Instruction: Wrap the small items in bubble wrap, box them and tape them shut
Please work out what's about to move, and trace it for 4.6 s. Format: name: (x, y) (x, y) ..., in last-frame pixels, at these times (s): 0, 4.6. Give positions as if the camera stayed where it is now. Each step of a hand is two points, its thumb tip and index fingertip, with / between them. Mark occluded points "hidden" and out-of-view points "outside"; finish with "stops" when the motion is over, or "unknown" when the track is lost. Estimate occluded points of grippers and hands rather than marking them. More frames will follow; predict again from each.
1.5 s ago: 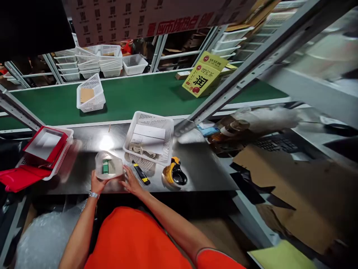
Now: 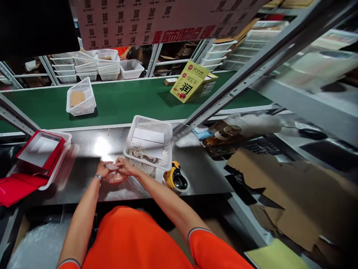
bubble-wrapped small items: (115, 174) (115, 167)
yellow tape dispenser: (176, 178) (165, 193)
right hand: (116, 170)/(113, 169) (164, 180)/(163, 183)

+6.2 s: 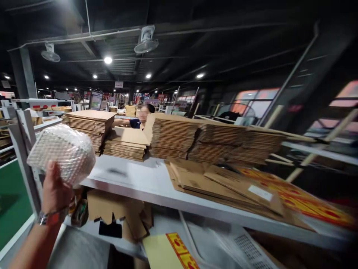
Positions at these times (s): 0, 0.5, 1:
bubble-wrapped small items: (63, 153) (51, 243) outside

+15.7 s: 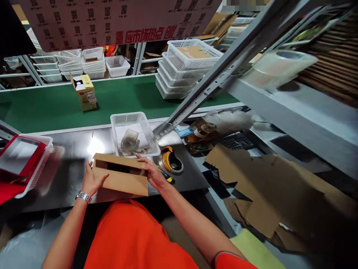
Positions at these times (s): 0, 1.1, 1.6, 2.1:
yellow tape dispenser: (171, 161) (180, 157) (142, 171) (142, 175)
small brown cardboard box: (120, 176) (132, 183) (136, 185) (139, 189)
left hand: (107, 172)/(90, 159) (113, 169)/(110, 172) (111, 167)/(114, 169) (122, 160)/(123, 175)
right hand: (140, 164)/(137, 161) (175, 157)/(175, 152) (147, 164)/(140, 165) (148, 174)/(143, 176)

